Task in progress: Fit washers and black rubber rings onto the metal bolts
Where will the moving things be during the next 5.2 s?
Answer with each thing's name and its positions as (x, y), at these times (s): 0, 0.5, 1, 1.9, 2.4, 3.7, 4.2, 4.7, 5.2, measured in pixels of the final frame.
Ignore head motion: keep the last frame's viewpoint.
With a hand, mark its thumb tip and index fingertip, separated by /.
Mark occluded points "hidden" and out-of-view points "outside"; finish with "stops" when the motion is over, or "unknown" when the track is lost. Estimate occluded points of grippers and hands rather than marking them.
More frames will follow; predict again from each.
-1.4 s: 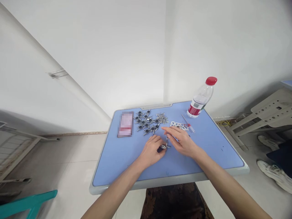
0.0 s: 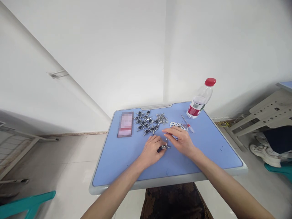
small screwdriver: (167, 139) (167, 139) (167, 139) (169, 137) (173, 136) (167, 140) (168, 138) (168, 140) (171, 137)

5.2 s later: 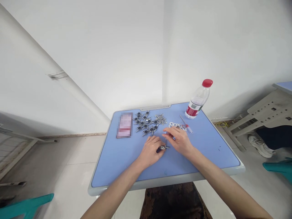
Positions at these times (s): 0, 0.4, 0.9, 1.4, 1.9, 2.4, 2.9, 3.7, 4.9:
black and silver metal bolt assembly: (162, 148) (162, 148) (161, 146) (158, 143) (158, 143) (161, 146) stops
small screwdriver: (169, 137) (167, 137) (168, 137) (169, 133) (169, 135) (167, 135) (165, 138) stops
right hand: (165, 134)/(163, 132) (166, 135)/(161, 128) (169, 131)/(165, 124) (172, 127)/(169, 121) (169, 130)/(165, 127) (168, 130)/(166, 126) (166, 135)/(164, 130) (163, 137)/(158, 132) (164, 135)/(158, 132)

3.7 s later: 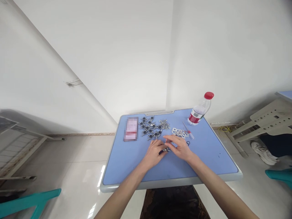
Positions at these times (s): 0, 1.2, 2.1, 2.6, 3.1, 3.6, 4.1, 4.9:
right hand: (167, 143)/(163, 138) (169, 141)/(163, 138) (169, 142)/(164, 140) (166, 142)/(168, 144) (167, 143)/(167, 143) (165, 146)/(163, 143) (167, 145)/(162, 141) (167, 146)/(161, 138)

